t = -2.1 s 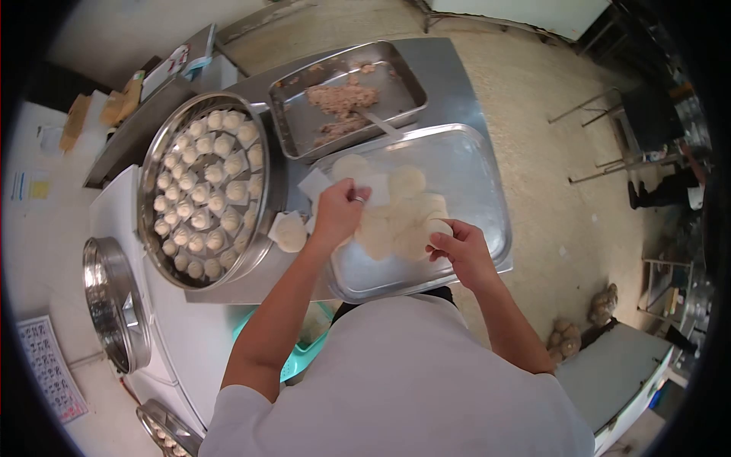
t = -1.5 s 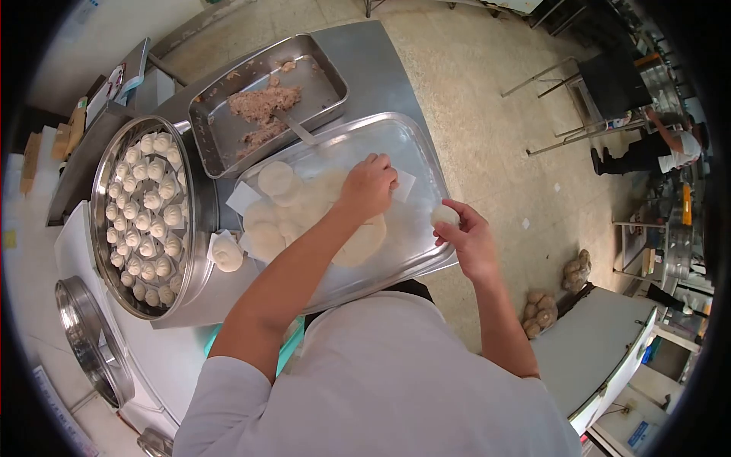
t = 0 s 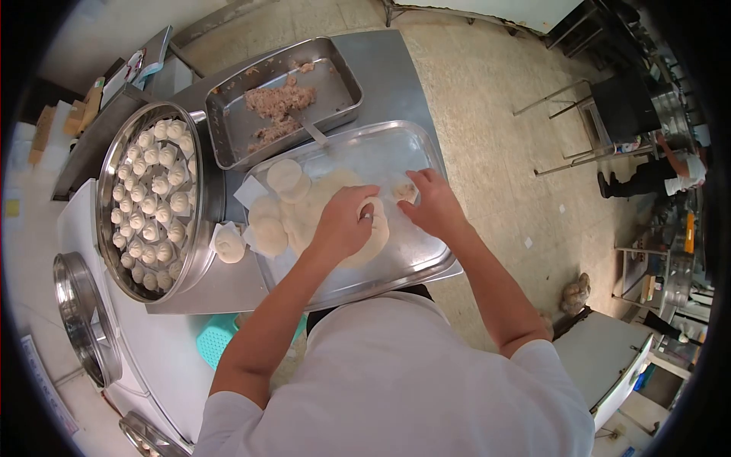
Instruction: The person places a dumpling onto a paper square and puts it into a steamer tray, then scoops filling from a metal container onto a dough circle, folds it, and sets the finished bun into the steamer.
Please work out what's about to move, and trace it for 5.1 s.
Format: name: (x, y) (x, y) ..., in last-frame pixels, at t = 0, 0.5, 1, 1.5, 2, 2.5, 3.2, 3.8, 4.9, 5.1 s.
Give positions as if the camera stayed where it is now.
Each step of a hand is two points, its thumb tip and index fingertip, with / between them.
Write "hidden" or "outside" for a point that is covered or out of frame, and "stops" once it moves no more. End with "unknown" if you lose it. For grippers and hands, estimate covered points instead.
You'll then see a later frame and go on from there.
pleated white dumpling: (404, 192) (404, 191) (395, 217) (233, 229) (105, 205) (125, 193) (116, 200) (116, 200) (149, 192) (154, 193)
white paper square: (399, 200) (397, 201) (380, 221) (236, 230) (111, 205) (132, 196) (123, 205) (123, 205) (153, 199) (157, 200)
left hand: (367, 208)/(375, 191) (361, 247)/(362, 229) (358, 201)/(383, 206) (221, 224)/(251, 208) (106, 197)/(119, 184) (102, 273)/(106, 265) (114, 277)/(114, 269) (108, 271)/(107, 266) stops
right hand: (406, 200)/(409, 174) (403, 199)/(402, 180) (396, 230)/(392, 200) (255, 232)/(248, 205) (122, 198)/(123, 182) (140, 185)/(139, 175) (125, 174)/(128, 166) (144, 197)/(140, 186) (152, 196)/(146, 187) (153, 198)/(149, 189)

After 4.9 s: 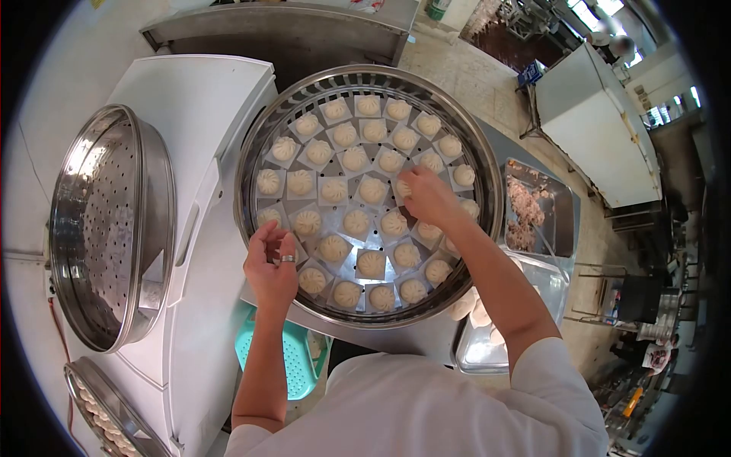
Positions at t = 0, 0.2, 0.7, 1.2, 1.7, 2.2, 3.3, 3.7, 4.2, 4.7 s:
pleated white dumpling: (405, 187) (403, 190) (409, 193) (409, 193) (409, 193) (409, 193) (543, 356) (547, 337) (525, 306) (508, 291)
white paper square: (399, 197) (397, 199) (401, 203) (401, 203) (401, 203) (401, 203) (533, 361) (536, 344) (513, 315) (497, 299)
round steel steamer tray of buns: (368, 197) (368, 197) (368, 197) (368, 197) (369, 195) (370, 195) (490, 368) (489, 348) (469, 312) (453, 297)
left hand: (287, 237)/(275, 223) (287, 238)/(275, 224) (289, 238)/(276, 224) (260, 244)/(248, 231) (215, 214)/(237, 213) (247, 200)/(220, 212) outside outside outside outside/(309, 434)
right hand: (410, 197)/(403, 177) (411, 201)/(403, 182) (391, 171)/(385, 152) (435, 131)/(439, 128) (493, 214)/(501, 219) (500, 222)/(502, 224) (590, 283)/(591, 281) (592, 266)/(587, 265) (579, 246)/(574, 248) (570, 234)/(564, 228)

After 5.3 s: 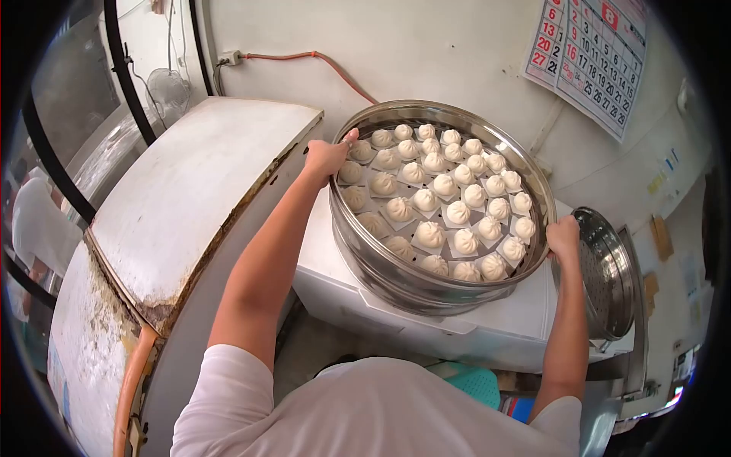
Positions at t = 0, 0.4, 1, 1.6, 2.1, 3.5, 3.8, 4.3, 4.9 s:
pleated white dumpling: (474, 195) (478, 196) (495, 192) hidden hidden hidden hidden hidden hidden
white paper square: (467, 206) (469, 204) (486, 196) hidden hidden hidden hidden hidden hidden
empty perforated steel steamer tray: (603, 274) (603, 274) (603, 274) (603, 274) (603, 274) (592, 358) (596, 402) (609, 429) (610, 433)
left hand: (357, 132)/(320, 152) (351, 129)/(326, 150) (443, 359)/(448, 354) outside unknown
right hand: (554, 227)/(553, 233) (554, 226)/(552, 237) outside outside unknown

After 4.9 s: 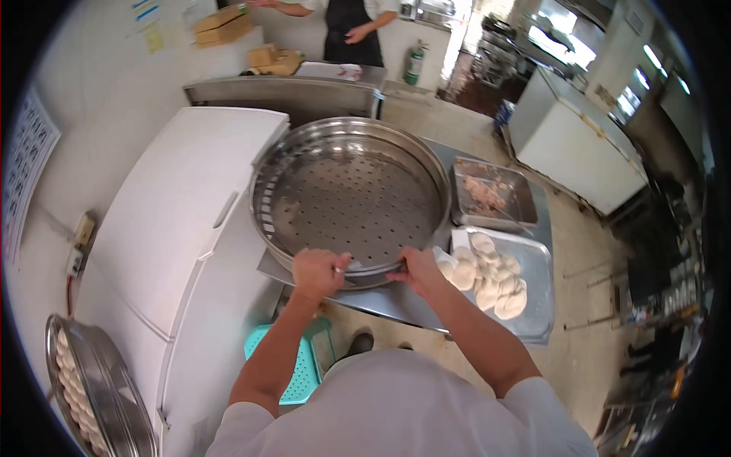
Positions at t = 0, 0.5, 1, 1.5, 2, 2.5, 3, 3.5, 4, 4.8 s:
empty perforated steel steamer tray: (351, 201) (353, 199) (354, 205) (354, 205) (353, 213) (354, 213) (353, 212) (358, 206) (355, 208) (361, 213)
small thick dough disc: (447, 266) (447, 266) (447, 266) (447, 266) (444, 289) (450, 261) stops
left hand: (345, 255)/(333, 269) (343, 258)/(331, 271) (340, 250)/(328, 254) (337, 251)/(320, 246) (307, 202)/(281, 198) (303, 199)/(277, 200) (300, 199)/(278, 200) (300, 197)/(276, 201) (302, 192)/(275, 199) (333, 190)/(328, 184)
right hand: (398, 251)/(398, 251) (460, 212)/(455, 211) (417, 212)/(425, 213) (436, 203)/(443, 197) (448, 292)/(455, 297) (443, 270)/(450, 263) (435, 274)/(445, 262) (431, 225)/(437, 211) (409, 209)/(432, 202) (485, 319)/(486, 318)

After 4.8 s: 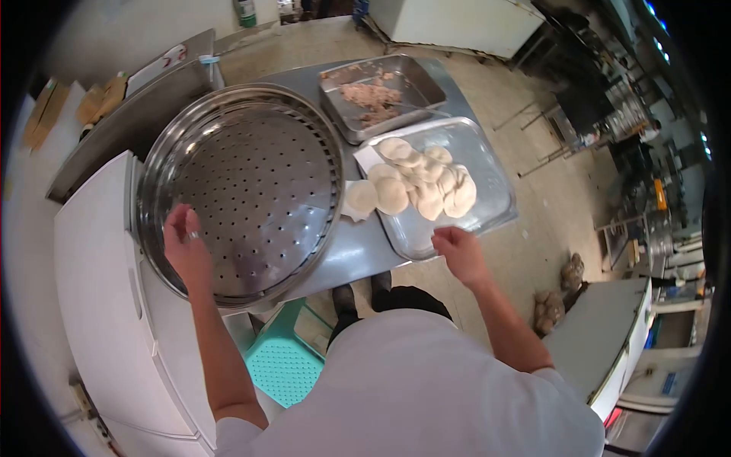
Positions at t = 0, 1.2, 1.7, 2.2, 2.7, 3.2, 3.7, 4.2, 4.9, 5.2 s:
left hand: (195, 213)/(188, 208) (470, 315)/(461, 313) (430, 368)/(415, 366) (513, 354)/(502, 358) (525, 275)/(514, 278) (514, 248)/(502, 246) (498, 274)/(487, 274) (522, 332)/(512, 336) (467, 437)/(461, 436) (446, 455)/(440, 454)
right hand: (434, 239)/(434, 235) (525, 247)/(520, 245) (512, 229)/(511, 231) (514, 199)/(511, 199) (524, 217)/(524, 216) (520, 227)/(516, 227) (507, 257)/(505, 254) (520, 319)/(517, 318) (482, 418)/(482, 415) (464, 419)/(462, 418)

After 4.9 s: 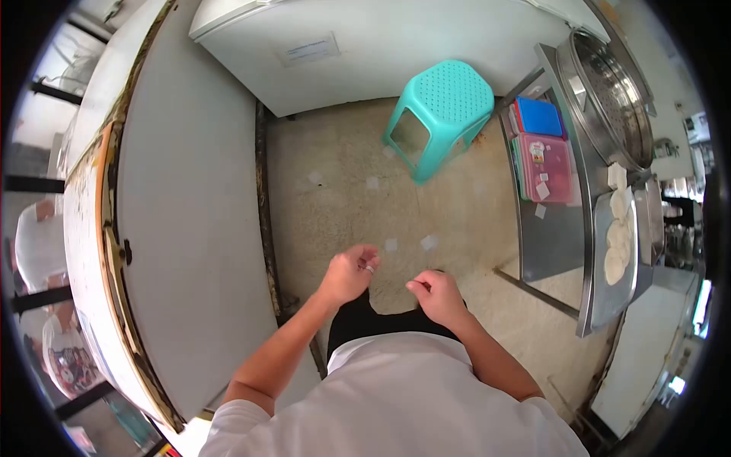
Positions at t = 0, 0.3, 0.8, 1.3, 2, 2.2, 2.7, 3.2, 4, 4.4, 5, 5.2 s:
flat round dough wrapper: hidden hidden hidden hidden (621, 266) (625, 264) (619, 278) (622, 284) (639, 273) (640, 255) (640, 246) (639, 249)
left hand: (377, 259)/(373, 252) (347, 219)/(344, 213) (280, 202)/(283, 218) (434, 189)/(429, 196) (620, 259)/(615, 258) (627, 256)/(623, 254) (627, 255)/(624, 254) (635, 263)/(627, 271) (649, 266)/(637, 269) (644, 256)/(637, 258) (644, 243)/(636, 247) (642, 247)/(634, 250)
right hand: (416, 284)/(421, 284) (401, 261)/(401, 259) (387, 308)/(388, 314) (488, 330)/(488, 331) (617, 273)/(623, 274) (622, 270)/(628, 275) (620, 281)/(619, 280) (629, 289)/(629, 284) (642, 279)/(639, 275) (640, 263)/(636, 263) (645, 254)/(640, 254) (645, 254)/(640, 254)

